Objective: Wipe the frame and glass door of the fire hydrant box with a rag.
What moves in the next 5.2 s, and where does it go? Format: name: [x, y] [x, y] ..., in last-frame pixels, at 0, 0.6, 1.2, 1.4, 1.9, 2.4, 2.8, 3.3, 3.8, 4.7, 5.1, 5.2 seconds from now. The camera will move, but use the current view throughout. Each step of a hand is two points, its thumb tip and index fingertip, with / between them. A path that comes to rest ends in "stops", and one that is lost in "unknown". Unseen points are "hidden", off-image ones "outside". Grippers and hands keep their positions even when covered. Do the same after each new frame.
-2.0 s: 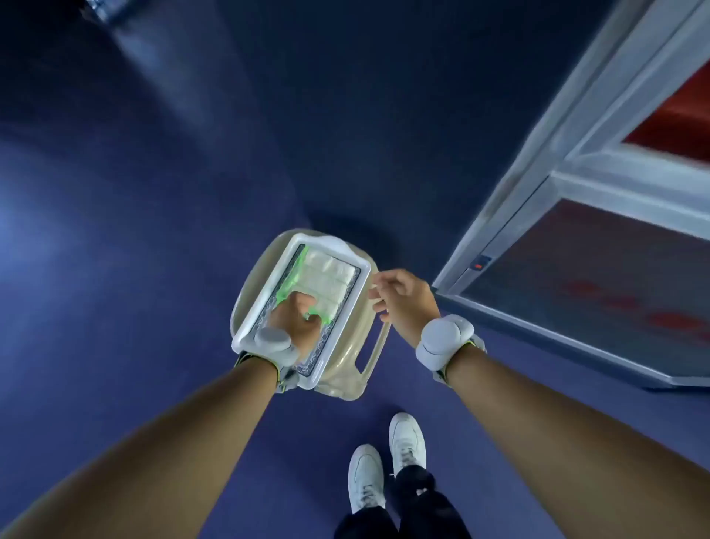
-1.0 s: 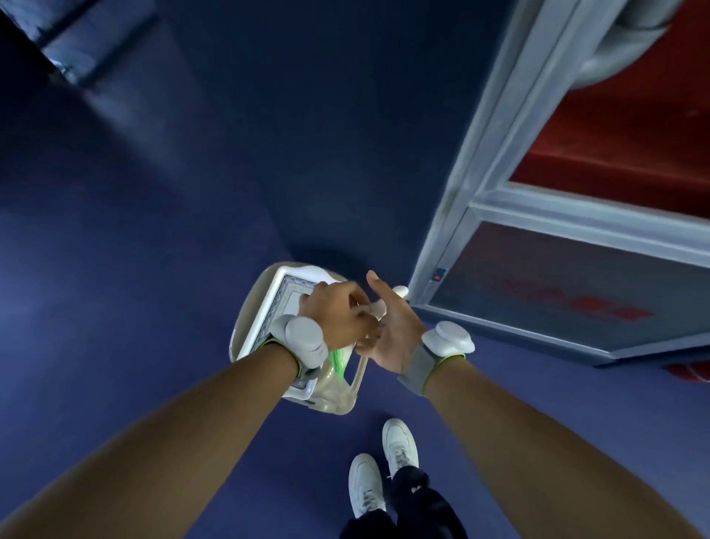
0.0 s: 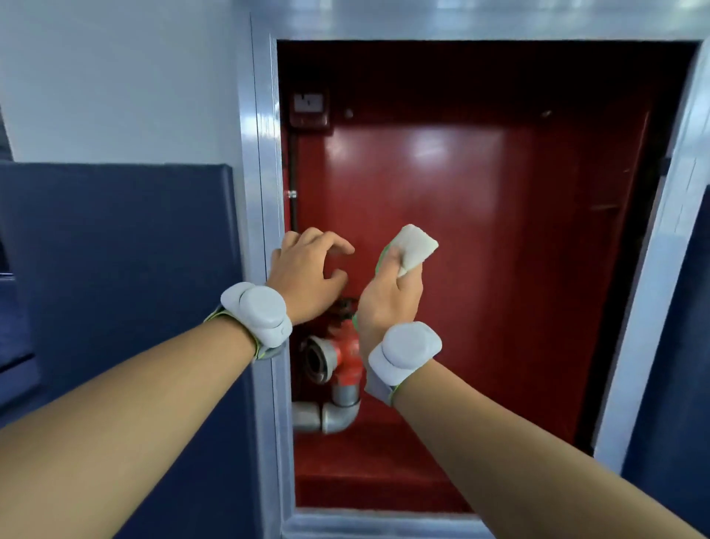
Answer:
white rag with green trim: [406, 253] outside [340, 16] [409, 19] [364, 15] [306, 28] [270, 19] [266, 58] [271, 86] [258, 204] [260, 256] [261, 263]
left hand: [338, 273]/[353, 253] [304, 72]/[319, 16] [288, 64]/outside [285, 60]/outside [278, 59]/outside [241, 50]/outside [226, 35]/outside [204, 46]/outside [215, 98]/[252, 50] [224, 139]/[259, 92] [227, 188]/[268, 161] [226, 198]/[268, 168]
right hand: [395, 252]/[389, 241] outside [297, 57]/[303, 4] [368, 62]/[369, 6] [345, 60]/[342, 2] [275, 71]/[272, 16] [244, 62]/[239, 13] [238, 92]/[230, 53] [249, 112]/[234, 75] [257, 207]/[250, 195] [266, 265]/[257, 256] [267, 269]/[255, 264]

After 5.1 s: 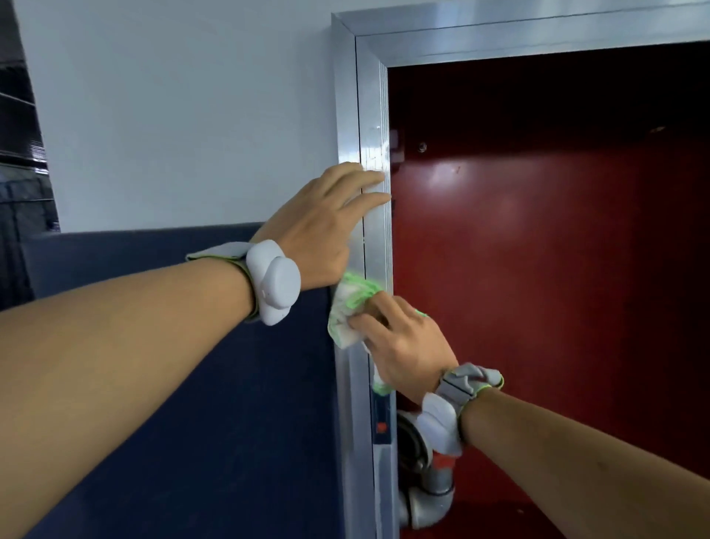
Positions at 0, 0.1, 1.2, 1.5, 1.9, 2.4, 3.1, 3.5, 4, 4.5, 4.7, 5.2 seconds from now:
white rag with green trim: [355, 317] [358, 326] [368, 445] [369, 430] [378, 524] [384, 448] [368, 416] [358, 304] [367, 60] [577, 10] [465, 11] outside
left hand: [331, 238]/[376, 199] [327, 252]/[375, 209] [345, 355]/[396, 317] [350, 381]/[399, 340] [363, 406]/[403, 372] [364, 400]/[402, 359] [359, 305]/[395, 266] [343, 198]/[384, 163] [342, 5]/outside [403, 49]/outside [425, 36]/outside [563, 13]/outside
right hand: [372, 330]/[360, 321] [374, 337]/[360, 332] [381, 464]/[359, 449] [385, 451]/[372, 432] [393, 532]/[380, 538] [382, 454]/[363, 456] [378, 424]/[365, 430] [381, 307]/[359, 310] [363, 57]/[354, 44] [592, 10]/outside [462, 43]/[453, 13] outside

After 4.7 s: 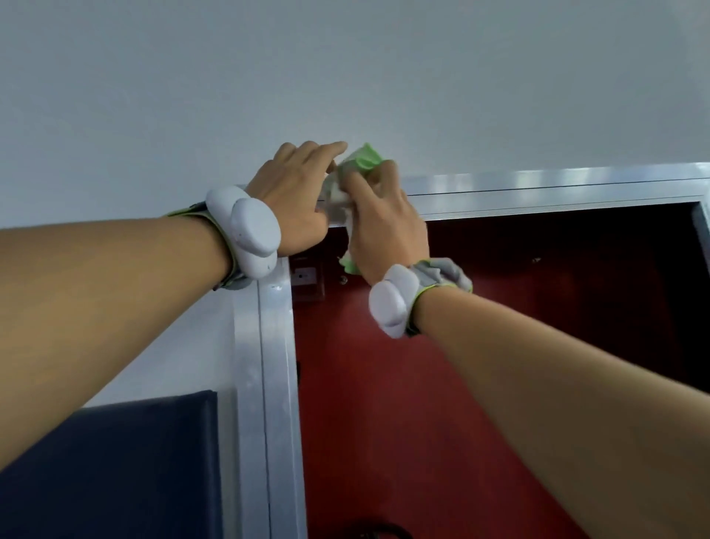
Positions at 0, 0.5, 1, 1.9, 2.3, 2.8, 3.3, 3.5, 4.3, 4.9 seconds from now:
white rag with green trim: [353, 191] [542, 180] [681, 181] outside outside outside outside outside outside outside
left hand: [319, 208]/[340, 147] [433, 196]/[462, 136] [547, 195]/[566, 156] [661, 209]/[670, 177] [667, 205]/[670, 176] outside outside outside outside outside
right hand: [354, 214]/[342, 191] [545, 194]/[548, 168] [690, 178]/[689, 159] outside outside outside outside outside outside outside

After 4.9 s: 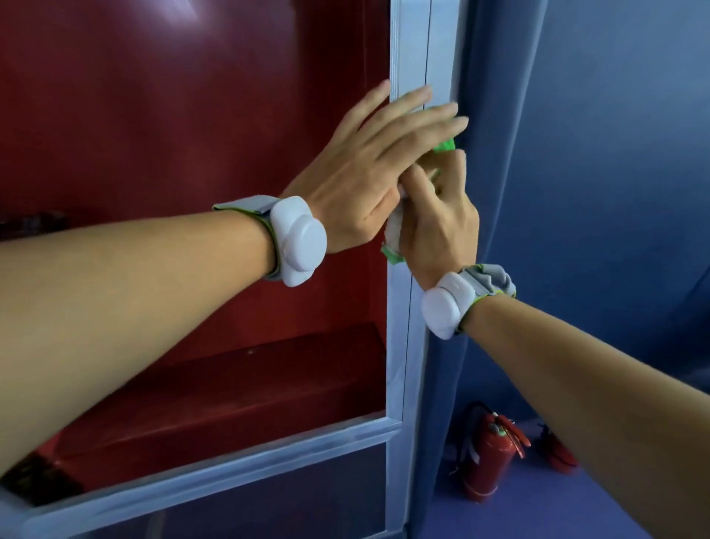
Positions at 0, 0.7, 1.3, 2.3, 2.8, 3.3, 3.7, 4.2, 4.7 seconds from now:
white rag with green trim: [410, 202] [407, 307] [397, 354] [371, 443] [330, 453] [279, 457] [237, 471] [225, 476] [140, 510]
left hand: [384, 176]/[449, 121] [394, 292]/[432, 263] [359, 388]/[395, 354] [287, 461]/[297, 429] [263, 468]/[266, 437] [216, 478]/[225, 444] [181, 493]/[197, 455] [174, 492]/[184, 464] [87, 526]/[74, 505]
right hand: [405, 189]/[401, 173] [394, 297]/[390, 294] [394, 354]/[385, 344] [371, 446]/[376, 431] [329, 458]/[324, 442] [281, 463]/[270, 456] [235, 474]/[216, 467] [224, 481]/[201, 474] [135, 523]/[111, 506]

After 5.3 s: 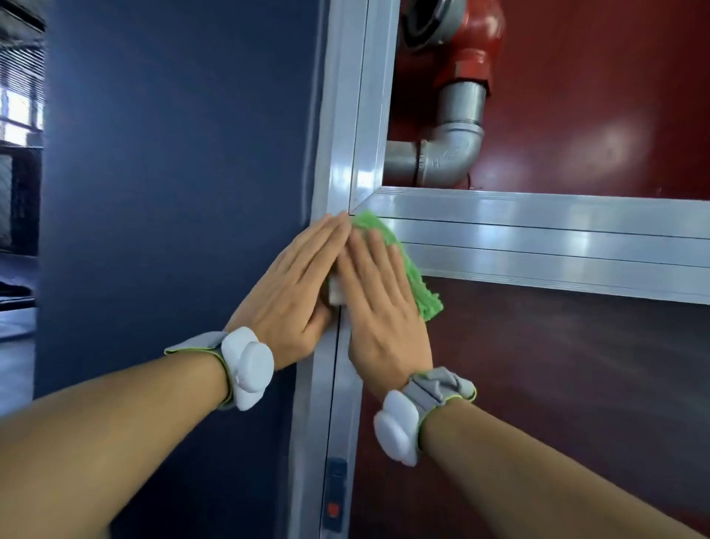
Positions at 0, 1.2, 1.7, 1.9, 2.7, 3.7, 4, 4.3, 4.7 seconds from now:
white rag with green trim: [383, 267] [367, 397] [389, 354] [362, 479] outside outside outside outside [418, 426]
left hand: [320, 291]/[342, 224] [303, 370]/[332, 284] [307, 422]/[315, 338] [295, 506]/[315, 412] outside/[306, 506] outside/[298, 505] outside/[328, 534] outside/[365, 536] [343, 484]/[361, 388]
right hand: [367, 287]/[356, 239] [355, 430]/[325, 395] [371, 375]/[350, 337] [346, 518]/[321, 478] outside outside/[317, 510] outside outside [402, 458]/[367, 410]

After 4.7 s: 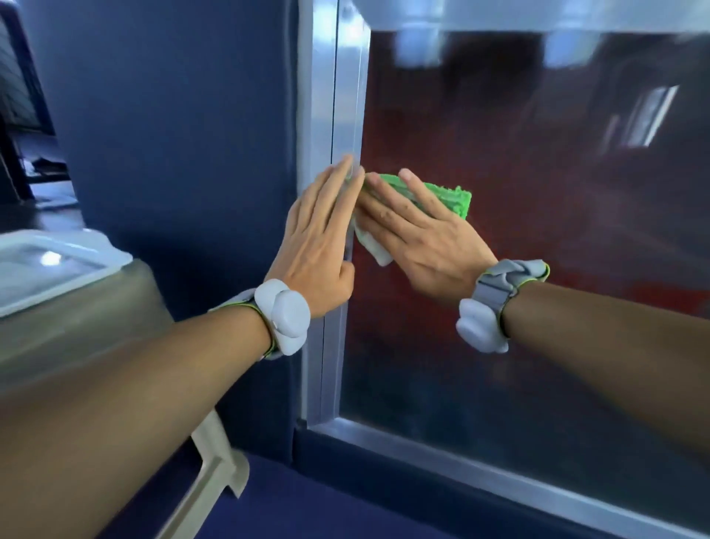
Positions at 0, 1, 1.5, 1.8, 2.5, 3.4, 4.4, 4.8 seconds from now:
white rag with green trim: [408, 209] [420, 110] [436, 114] [434, 186] [428, 172] [407, 248] [408, 278] [372, 416]
left hand: [337, 253]/[353, 170] [341, 88]/outside [347, 112]/[393, 14] [354, 134]/[397, 37] [344, 139]/[387, 45] [317, 286]/[351, 218] [316, 327]/[344, 261] [324, 361]/[369, 311]
right hand: [391, 235]/[361, 196] [395, 136]/[369, 82] [412, 128]/[388, 105] [405, 205]/[385, 176] [409, 196]/[382, 190] [375, 259]/[363, 234] [382, 294]/[363, 271] [363, 440]/[343, 415]

